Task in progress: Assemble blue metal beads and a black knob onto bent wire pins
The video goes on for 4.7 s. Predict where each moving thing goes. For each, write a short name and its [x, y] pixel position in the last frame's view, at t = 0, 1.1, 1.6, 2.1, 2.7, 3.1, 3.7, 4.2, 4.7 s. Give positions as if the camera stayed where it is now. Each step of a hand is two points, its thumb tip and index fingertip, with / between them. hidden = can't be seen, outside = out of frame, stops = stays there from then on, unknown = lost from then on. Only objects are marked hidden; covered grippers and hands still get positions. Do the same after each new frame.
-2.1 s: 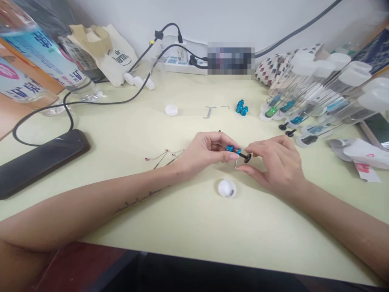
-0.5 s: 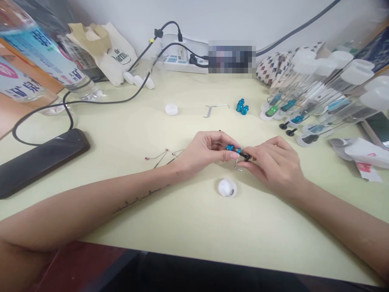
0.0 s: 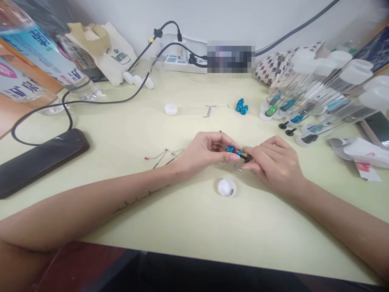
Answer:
right hand: [240, 166]/[244, 154] [242, 164]/[247, 161] [240, 162]/[245, 157] [241, 163]/[247, 158] [241, 162]/[246, 156] [240, 163]/[246, 159] [242, 163]/[251, 164] [240, 162]/[247, 160] [240, 165]/[244, 154]

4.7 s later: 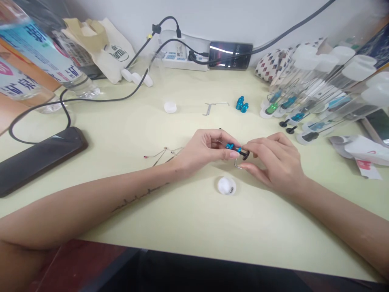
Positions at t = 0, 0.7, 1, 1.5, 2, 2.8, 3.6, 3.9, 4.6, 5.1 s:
right hand: [239, 163]/[244, 152] [240, 160]/[248, 159] [241, 156]/[245, 154] [241, 157]/[247, 156] [241, 158]/[246, 156] [245, 156]/[244, 155] [239, 160]/[247, 158] [243, 157]/[246, 157] [239, 160]/[245, 152] [238, 160]/[248, 156]

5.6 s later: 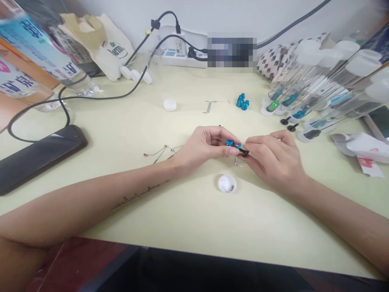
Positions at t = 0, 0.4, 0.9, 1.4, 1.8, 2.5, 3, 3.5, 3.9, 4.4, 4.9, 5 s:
right hand: [241, 154]/[247, 153] [243, 153]/[244, 152] [241, 155]/[246, 154] [243, 153]/[245, 151] [240, 157]/[246, 150] [241, 155]/[245, 152] [240, 156]/[244, 153] [240, 157]/[247, 154] [241, 156]/[247, 155] [241, 159]/[250, 161] stops

